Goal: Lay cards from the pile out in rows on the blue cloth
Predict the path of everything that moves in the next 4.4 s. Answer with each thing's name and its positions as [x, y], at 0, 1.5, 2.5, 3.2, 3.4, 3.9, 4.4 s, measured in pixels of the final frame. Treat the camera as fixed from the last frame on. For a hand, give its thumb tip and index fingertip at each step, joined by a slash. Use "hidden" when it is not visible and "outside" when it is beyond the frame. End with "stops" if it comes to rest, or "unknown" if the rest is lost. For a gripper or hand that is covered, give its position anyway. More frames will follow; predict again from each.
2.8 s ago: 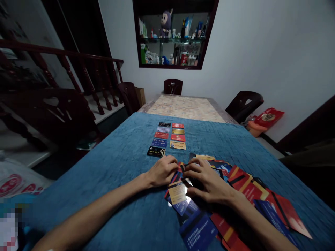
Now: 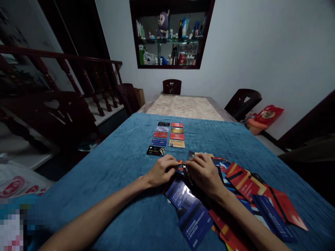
yellow card: [181, 165] [181, 162] [181, 160] [179, 145] [178, 143] stops
left hand: [174, 168]/[181, 169] [170, 164]/[180, 152] [173, 165]/[179, 151] [173, 150]/[175, 143] [172, 147]/[173, 142] stops
right hand: [188, 166]/[183, 165] [192, 162]/[185, 159] [190, 163]/[187, 153] [185, 152]/[183, 142] [185, 149]/[182, 142] [183, 149]/[182, 145] [182, 148]/[182, 145]

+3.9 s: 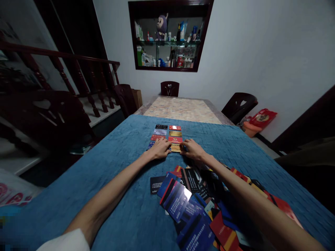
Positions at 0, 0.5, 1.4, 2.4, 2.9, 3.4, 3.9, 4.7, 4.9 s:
left hand: [170, 151]/[171, 147] [170, 151]/[171, 147] [173, 150]/[176, 146] [199, 181]/[213, 182] [197, 178]/[208, 176] [198, 177]/[201, 177] [194, 167]/[199, 170] [190, 163]/[201, 164] [190, 163]/[201, 164]
right hand: [181, 153]/[180, 149] [180, 153]/[180, 149] [188, 150]/[186, 146] [211, 165]/[207, 162] [211, 175]/[208, 171] [209, 185]/[206, 176] [214, 172]/[207, 169] [217, 171]/[209, 166] [217, 171]/[210, 166]

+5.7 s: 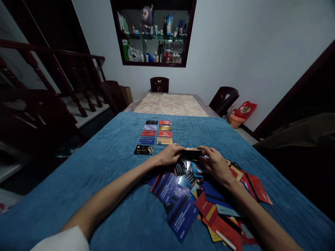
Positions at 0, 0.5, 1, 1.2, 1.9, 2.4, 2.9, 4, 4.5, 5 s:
dark navy card: [192, 154] [190, 152] [188, 150] [186, 148] [188, 141] [187, 131] [186, 123] [178, 119] stops
left hand: [179, 154]/[188, 152] [179, 151]/[185, 150] [177, 150]/[184, 148] [178, 149]/[184, 147] [178, 145]/[185, 141] [181, 143]/[185, 132] [180, 135]/[183, 125] [173, 125]/[174, 123] stops
right hand: [201, 156]/[197, 149] [200, 156]/[195, 149] [197, 154]/[194, 147] [196, 154]/[194, 146] [196, 149]/[194, 139] [194, 141]/[191, 131] [191, 135]/[188, 125] [182, 126]/[179, 122] stops

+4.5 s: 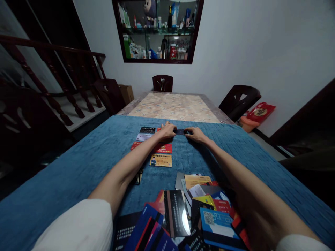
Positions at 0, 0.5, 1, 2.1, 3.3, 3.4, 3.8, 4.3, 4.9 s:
red card: hidden hidden hidden [259, 248] [221, 229] [220, 228] [221, 228] [226, 227] [223, 205]
left hand: [174, 135]/[176, 131] [173, 134]/[176, 133] [180, 139]/[186, 134] [228, 231]/[251, 231] [216, 242]/[205, 217] [218, 250]/[207, 217] [217, 248]/[204, 214] [211, 234]/[205, 225] [200, 201]/[203, 205]
right hand: [186, 135]/[182, 132] [187, 135]/[183, 132] [196, 135]/[192, 134] [241, 187]/[232, 185] [225, 221]/[217, 207] [226, 229]/[216, 204] [227, 235]/[217, 210] [230, 235]/[221, 213] [234, 205]/[228, 205]

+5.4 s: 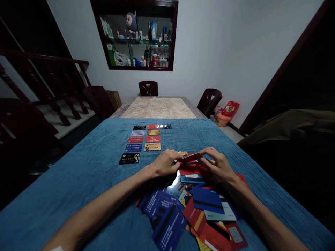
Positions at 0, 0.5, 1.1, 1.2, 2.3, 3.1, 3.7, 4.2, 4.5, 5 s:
red card: [191, 157] [194, 155] [190, 158] [190, 158] [186, 159] [183, 156] [182, 155] [176, 154] [171, 150] [158, 136]
left hand: [177, 162]/[183, 164] [182, 160]/[188, 156] [181, 160]/[187, 160] [179, 160]/[183, 161] [175, 159]/[179, 159] [173, 154]/[177, 154] [172, 155]/[178, 150] [168, 158]/[172, 146] [161, 154]/[167, 143] [151, 140]/[156, 133]
right hand: [201, 157]/[198, 156] [201, 156]/[197, 154] [195, 160]/[191, 158] [196, 160]/[191, 158] [196, 160]/[192, 153] [194, 159]/[189, 152] [192, 159]/[187, 150] [187, 156]/[182, 147] [179, 154]/[175, 145] [167, 140]/[162, 132]

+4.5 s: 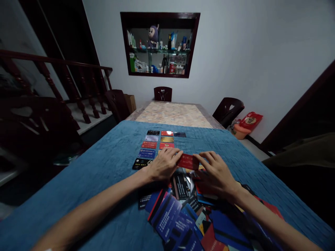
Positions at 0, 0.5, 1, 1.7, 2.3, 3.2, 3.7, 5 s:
red card: [188, 162] [174, 142] [168, 132] stops
left hand: [177, 164]/[184, 153] [166, 147]/[172, 140] [163, 136]/[165, 133] [162, 134]/[163, 133] [162, 135]/[162, 136] [160, 132]/[163, 131] [166, 136]/[167, 138] [181, 187]/[178, 177]
right hand: [197, 167]/[193, 157] [183, 149]/[178, 140] [176, 137]/[172, 133] [173, 135]/[171, 133] [172, 135]/[170, 134] [174, 134]/[172, 133] [181, 135]/[180, 137] [184, 167]/[183, 170]

